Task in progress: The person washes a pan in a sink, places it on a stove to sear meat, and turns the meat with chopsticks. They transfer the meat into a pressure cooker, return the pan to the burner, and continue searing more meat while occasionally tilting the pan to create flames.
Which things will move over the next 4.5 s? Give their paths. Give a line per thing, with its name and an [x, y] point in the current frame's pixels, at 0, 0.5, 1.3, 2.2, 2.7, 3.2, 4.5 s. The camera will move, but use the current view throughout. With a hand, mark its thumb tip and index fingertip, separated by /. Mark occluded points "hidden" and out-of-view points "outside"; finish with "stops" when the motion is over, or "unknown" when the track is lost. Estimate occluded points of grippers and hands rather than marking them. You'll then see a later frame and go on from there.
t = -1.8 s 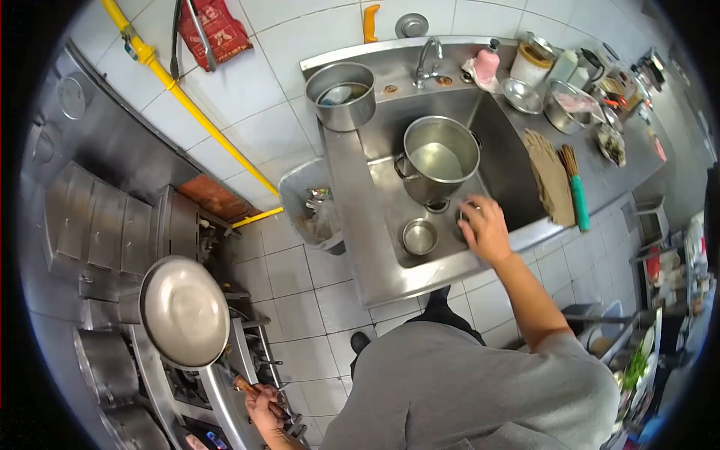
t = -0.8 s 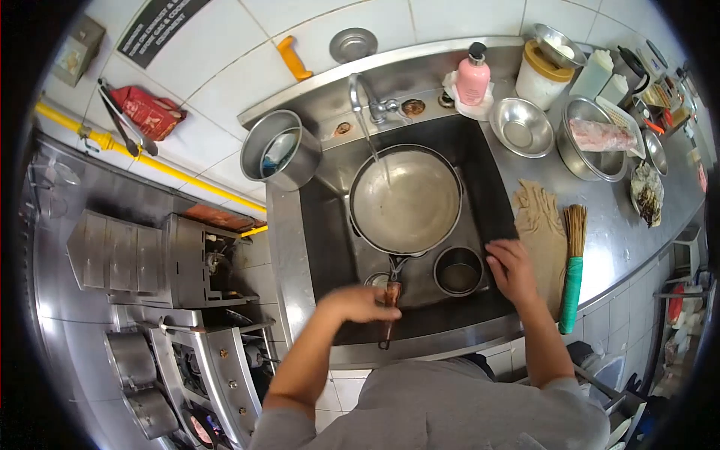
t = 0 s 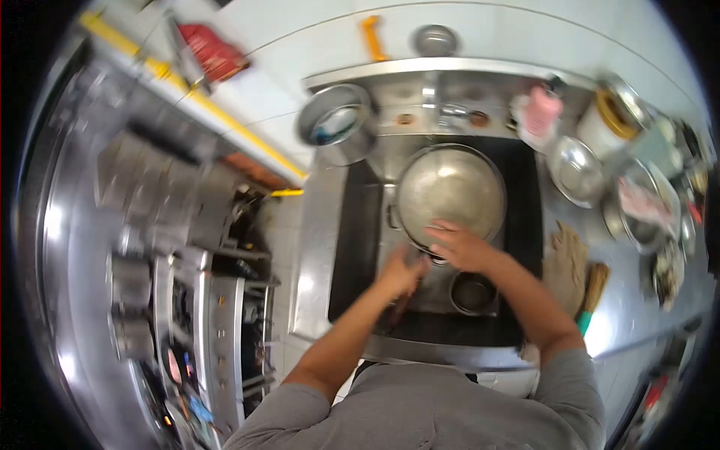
silver frying pan with wooden handle: [450, 199] [446, 201] [496, 227] [441, 211] [432, 210] stops
left hand: [425, 258]/[416, 248] [425, 308]/[428, 308] [376, 346]/[376, 330] [403, 320]/[406, 318] [297, 400]/[298, 396] outside outside
right hand: [438, 253]/[434, 230] [403, 204]/[406, 175] [473, 238]/[488, 221] [396, 310]/[394, 292] [297, 367]/[293, 358] [356, 362]/[358, 352] [256, 377]/[262, 371]

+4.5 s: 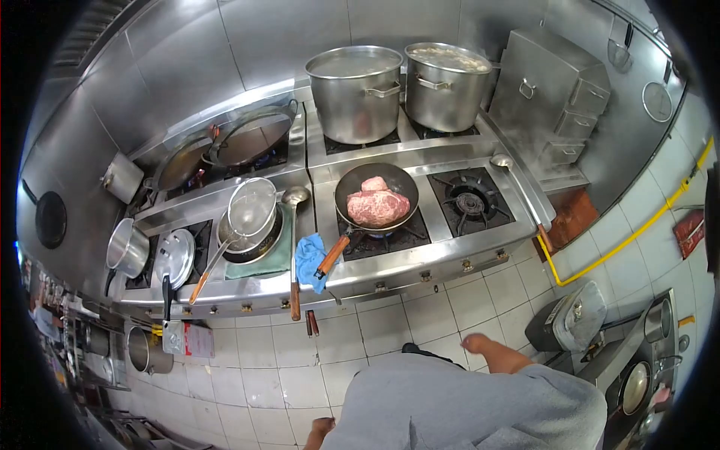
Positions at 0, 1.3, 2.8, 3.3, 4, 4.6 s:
left hand: [331, 416]/[330, 416] [311, 408]/[311, 409] [333, 395]/[330, 393] stops
right hand: [460, 345]/[466, 346] [468, 360]/[476, 363] [470, 376]/[473, 376] [468, 377]/[470, 378] stops

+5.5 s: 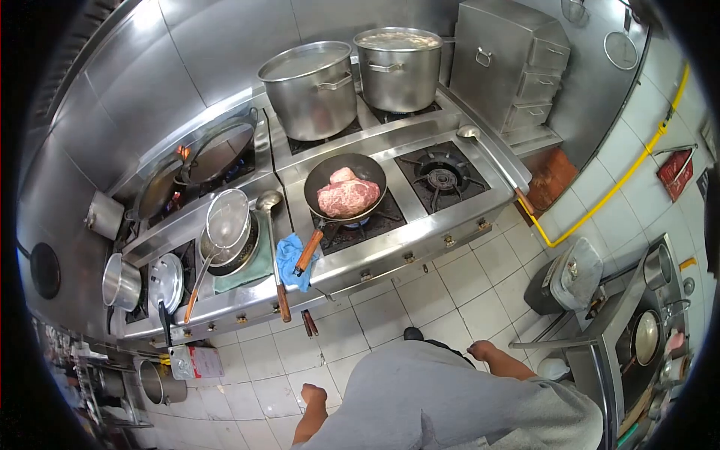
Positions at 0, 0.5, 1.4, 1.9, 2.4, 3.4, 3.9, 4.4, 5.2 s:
left hand: [318, 395]/[316, 390] [318, 381]/[318, 388] [337, 374]/[335, 375] [432, 389]/[427, 386] [424, 397]/[416, 405] [411, 405]/[402, 406] [408, 408]/[398, 409] [389, 431]/[382, 425] unknown
right hand: [468, 352]/[470, 352] [469, 349]/[470, 349] [496, 414]/[498, 417] [525, 423]/[524, 425] [539, 405]/[536, 409] [521, 404]/[520, 406] [520, 403]/[519, 403] [519, 365]/[523, 365] [436, 388]/[440, 386]

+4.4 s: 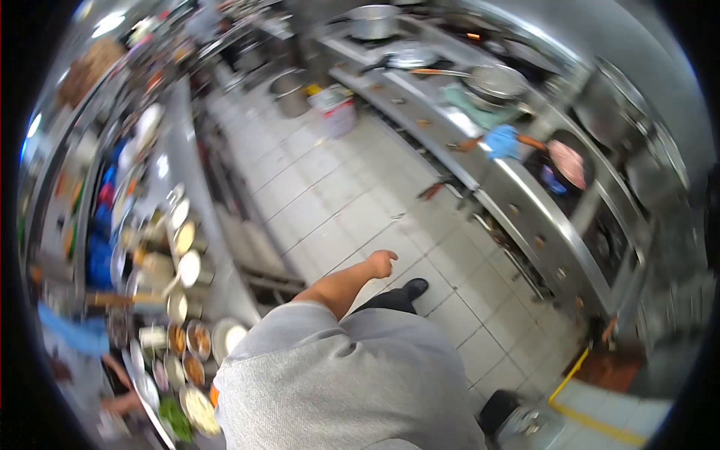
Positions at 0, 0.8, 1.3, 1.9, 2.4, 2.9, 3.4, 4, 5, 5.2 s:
long wooden chopsticks: hidden [104, 298] [100, 294] [267, 287] [512, 236] [534, 264] [611, 166] [612, 155] [607, 157] [604, 160]
left hand: [391, 270]/[395, 262] [160, 278]/[160, 277] [105, 291]/[101, 298] [217, 156]/[217, 152] [429, 232]/[447, 222] [506, 210]/[518, 204] [533, 141]/[538, 128] [532, 141]/[537, 136] stops
right hand: [463, 389]/[462, 394] [440, 306]/[441, 311] [423, 282]/[430, 286] [349, 205]/[350, 211] [474, 255]/[467, 254] [523, 295]/[525, 292] [611, 174]/[614, 180] [608, 161]/[617, 169] [606, 168]/[604, 171] [605, 176]/[603, 179]

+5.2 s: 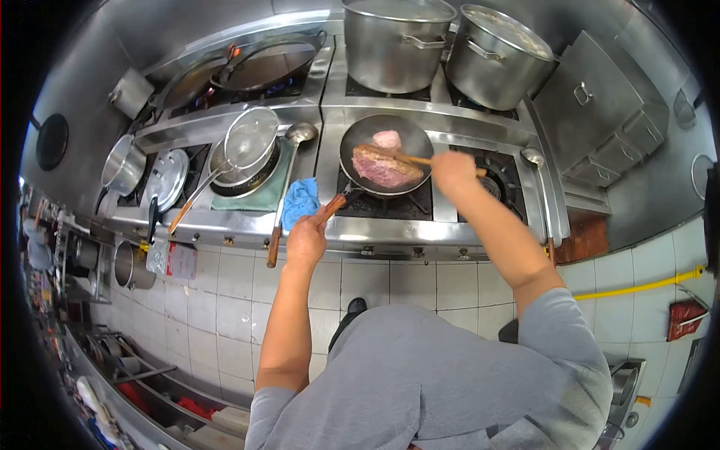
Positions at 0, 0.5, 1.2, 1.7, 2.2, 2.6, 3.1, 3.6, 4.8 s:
small piece of meat: [387, 139] [387, 139] [390, 140] [368, 138] [371, 139] [381, 135] [404, 162] [406, 156] [405, 156]
long wooden chopsticks: [428, 162] [429, 191] [433, 163] [415, 143] [405, 139] [401, 133] [451, 160] [448, 150] [449, 145]
right hand: [441, 170]/[442, 172] [441, 203]/[440, 199] [434, 166]/[434, 168] [429, 152]/[426, 152] [407, 143]/[407, 144] [394, 142]/[396, 137] [455, 159]/[456, 157] [450, 151]/[450, 150] [450, 144]/[452, 139]

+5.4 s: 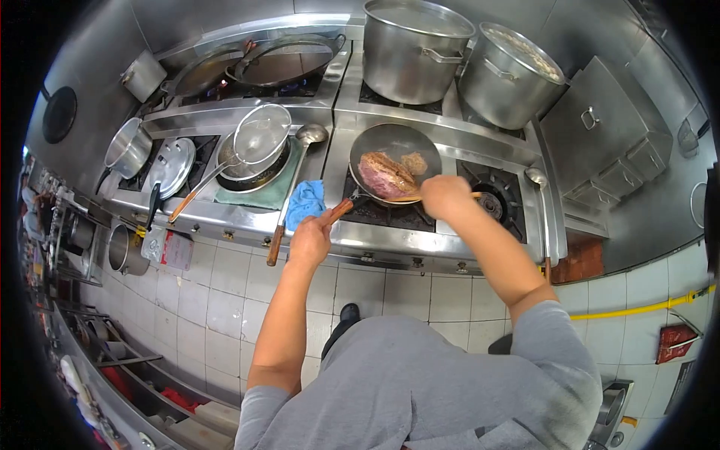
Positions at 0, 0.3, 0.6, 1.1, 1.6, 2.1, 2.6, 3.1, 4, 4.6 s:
large steak: [387, 177] [387, 177] [378, 162] [386, 154] [386, 154] [391, 157] [390, 166] [387, 168] [385, 171] [391, 171]
small piece of meat: [413, 164] [413, 164] [413, 164] [418, 168] [391, 188] [385, 191] [383, 200] stops
long wooden chopsticks: [432, 197] [449, 191] [419, 195] [448, 170] [439, 138] [447, 136] [456, 160] [411, 142] [454, 188] [437, 223]
right hand: [437, 196]/[438, 195] [458, 192]/[460, 190] [429, 198]/[428, 196] [456, 171]/[457, 172] [438, 141]/[440, 142] [451, 141]/[451, 138] [459, 163]/[457, 161] [412, 147]/[415, 144] [455, 194]/[453, 190] [439, 226]/[438, 227]

